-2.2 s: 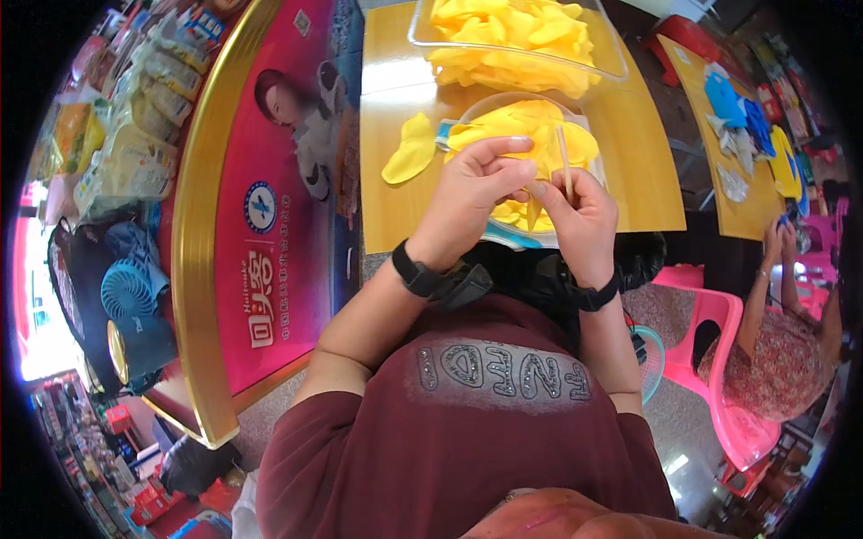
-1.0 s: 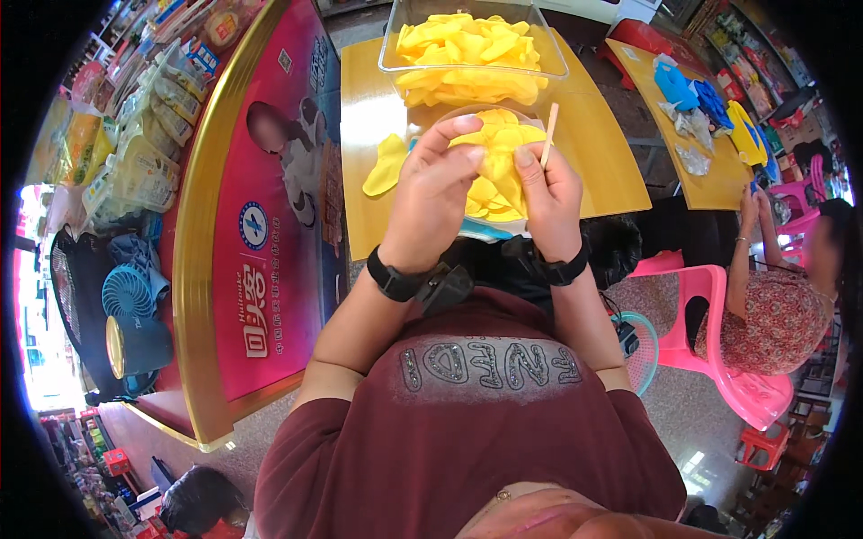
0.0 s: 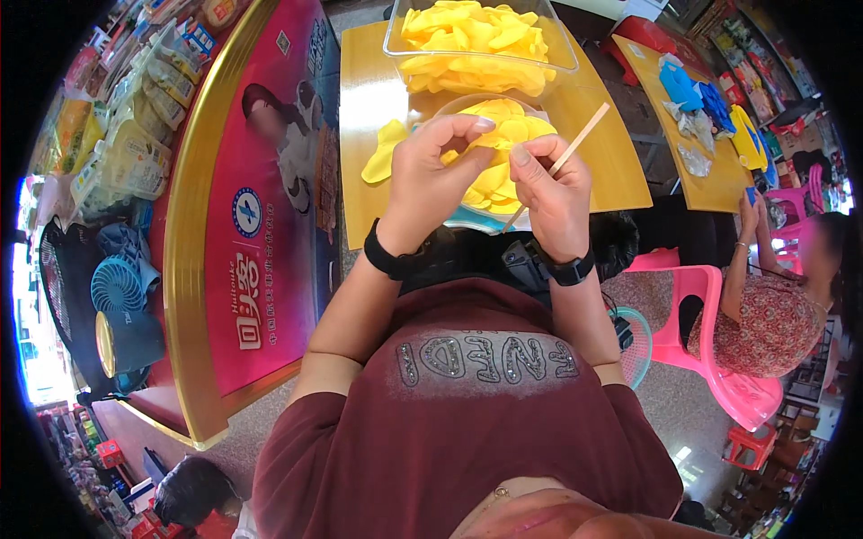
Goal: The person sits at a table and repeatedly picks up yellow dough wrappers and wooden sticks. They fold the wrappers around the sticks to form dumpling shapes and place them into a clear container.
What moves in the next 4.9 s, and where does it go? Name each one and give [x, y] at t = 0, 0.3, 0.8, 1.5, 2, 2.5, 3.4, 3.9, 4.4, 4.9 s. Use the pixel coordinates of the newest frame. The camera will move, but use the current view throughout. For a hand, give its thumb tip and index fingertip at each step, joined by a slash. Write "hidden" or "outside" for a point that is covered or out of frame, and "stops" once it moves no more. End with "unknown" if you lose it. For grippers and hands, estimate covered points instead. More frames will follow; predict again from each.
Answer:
thin wooden stick: [558, 164] [518, 172] [549, 160] [555, 139] [480, 141] [498, 132] [490, 135] [486, 137] hidden hidden
yellow petal-shaped wrapper: [499, 137] [463, 153] [497, 145] [498, 151] [444, 115] [476, 123] [465, 137] [459, 138] [464, 138] [473, 155]
left hand: [479, 155]/[484, 129] [465, 143]/[465, 117] [479, 156]/[481, 119] [477, 137]/[475, 118] [421, 104]/[436, 111] [456, 125]/[465, 131] [469, 125]/[479, 129] [451, 123]/[466, 120] [466, 133]/[476, 137] [478, 141]/[490, 139]
right hand: [517, 153]/[518, 159] [470, 181]/[474, 180] [523, 142]/[520, 147] [522, 134]/[530, 150] [494, 159]/[489, 172] [500, 148]/[492, 164] [488, 164]/[484, 174] [491, 155]/[482, 166] [488, 161]/[483, 163] [493, 167]/[488, 168]

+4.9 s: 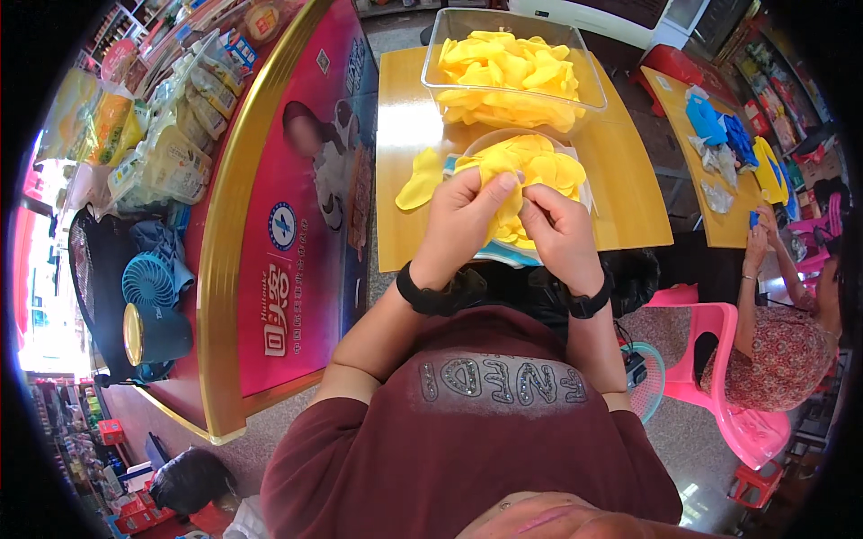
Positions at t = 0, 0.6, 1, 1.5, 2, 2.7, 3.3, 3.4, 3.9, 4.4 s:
yellow petal-shaped wrapper: [503, 193] [500, 197] [500, 190] [503, 190] [501, 190] [498, 166] [516, 180] [517, 177] [506, 195] [501, 193]
left hand: [508, 181]/[519, 178] [500, 179]/[509, 180] [496, 175]/[513, 174] [507, 175]/[514, 179] [513, 177]/[525, 170] [492, 162]/[501, 150] [518, 182]/[525, 180] [518, 177]/[525, 177] [515, 178]/[527, 177] [493, 167]/[511, 165]

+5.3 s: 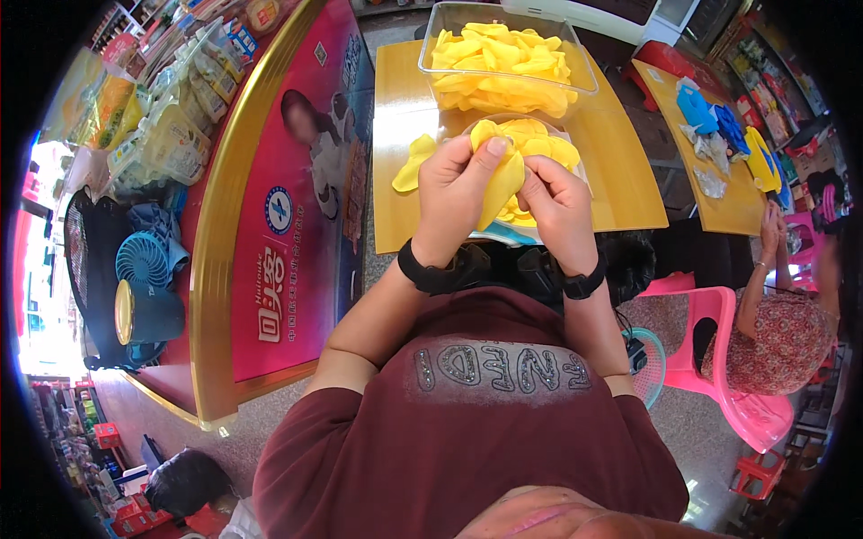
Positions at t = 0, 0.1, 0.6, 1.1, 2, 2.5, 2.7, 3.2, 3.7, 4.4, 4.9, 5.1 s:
yellow petal-shaped wrapper: [502, 170] [499, 168] [502, 167] [509, 135] [497, 154] [500, 163] [502, 154] [499, 160] [490, 160] [484, 161] [479, 154] [480, 153]
left hand: [497, 141]/[504, 152] [489, 136]/[500, 149] [499, 143]/[507, 148] [520, 185]/[526, 167] [501, 142]/[518, 136] [500, 141]/[523, 140] [493, 136]/[506, 135] [508, 149]/[513, 148] [487, 139]/[504, 137] [484, 139]/[496, 136] [454, 129]/[481, 127] [462, 130]/[483, 131]
right hand: [519, 174]/[510, 174] [520, 173]/[510, 174] [522, 172]/[513, 179] [530, 166]/[523, 178] [519, 175]/[515, 175] [519, 173]/[511, 176] [519, 174]/[513, 177] [515, 177]/[513, 174] [513, 181]/[511, 177] [504, 182]/[499, 181] [506, 171]/[493, 182] [511, 168]/[495, 181]

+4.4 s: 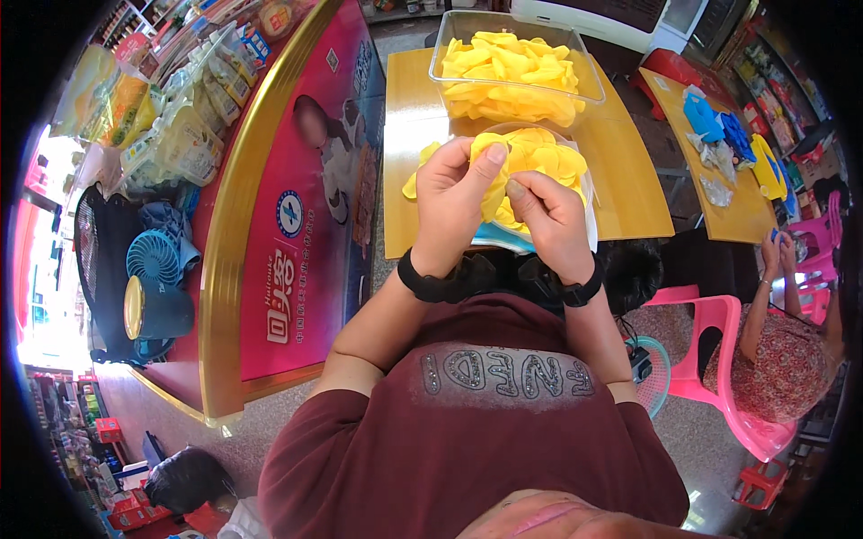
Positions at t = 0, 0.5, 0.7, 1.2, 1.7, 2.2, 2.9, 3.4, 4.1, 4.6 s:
thin wooden stick: hidden hidden hidden hidden [551, 140] [588, 134] [574, 149] [557, 166] [540, 176] [552, 172]
yellow petal-shaped wrapper: [492, 170] [487, 163] [488, 162] [514, 149] [481, 74] [500, 67] hidden hidden hidden hidden
yellow petal-shaped wrapper: hidden hidden hidden hidden hidden hidden [530, 147] [528, 176] [516, 196] [519, 176]
left hand: [492, 149]/[504, 146] [464, 138]/[489, 136] [471, 140]/[491, 140] [482, 139]/[501, 151] [483, 69]/[483, 80] [503, 62]/[498, 64] [522, 151]/[522, 142] [533, 179]/[526, 153] [503, 174]/[510, 157] [507, 172]/[502, 136]
right hand: [511, 191]/[506, 190] [513, 180]/[500, 191] [518, 178]/[502, 190] [543, 160]/[527, 171] [557, 158]/[545, 167] [589, 151]/[575, 158] [559, 152]/[557, 156] [531, 170]/[533, 177] [518, 180]/[521, 187] [533, 165]/[529, 175]

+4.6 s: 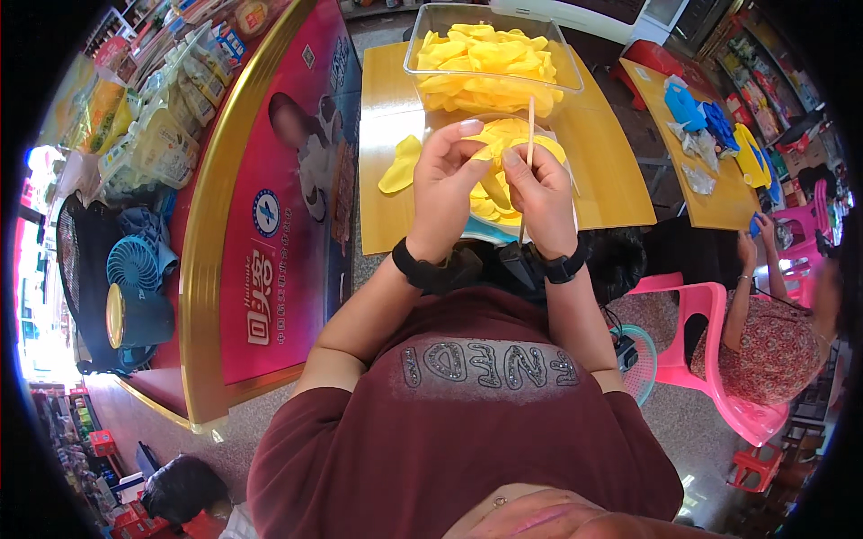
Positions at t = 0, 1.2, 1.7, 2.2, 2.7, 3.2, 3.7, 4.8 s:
thin wooden stick: [529, 162] [531, 158] [526, 154] [539, 159] [508, 179] [556, 168] [571, 154] [493, 151]
yellow petal-shaped wrapper: [495, 167] [496, 169] [488, 163] [483, 153] [467, 171] [510, 157] [500, 162] [464, 129]
left hand: [483, 164]/[477, 127] [485, 159]/[485, 127] [476, 143]/[488, 130] [482, 159]/[481, 140] [457, 156]/[465, 128] [484, 158]/[490, 131] [458, 128]/[470, 120] [465, 132]/[470, 141]
right hand: [508, 156]/[505, 165] [511, 155]/[507, 164] [503, 173]/[501, 153] [503, 162]/[499, 158] [473, 185]/[470, 180] [539, 150]/[529, 150] [530, 153]/[538, 167] [499, 164]/[489, 176]

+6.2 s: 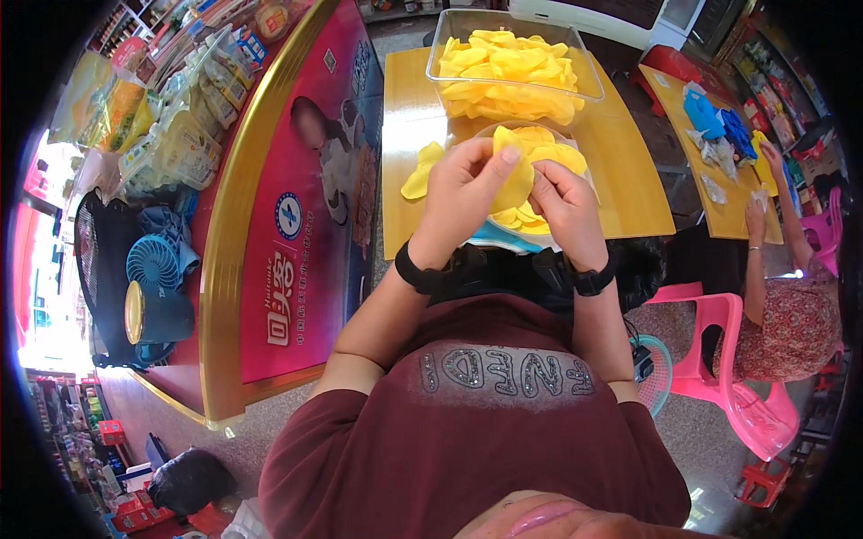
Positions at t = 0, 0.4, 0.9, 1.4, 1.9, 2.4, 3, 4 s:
yellow petal-shaped wrapper: [511, 170] [493, 166] [498, 175] [509, 175] [505, 169] [511, 171] [501, 196] [495, 178]
left hand: [510, 151]/[515, 159] [481, 139]/[495, 152] [493, 145]/[500, 147] [504, 156]/[512, 158] [503, 174]/[516, 153] [509, 162]/[511, 169] [504, 156]/[507, 156] [487, 143]/[505, 145]

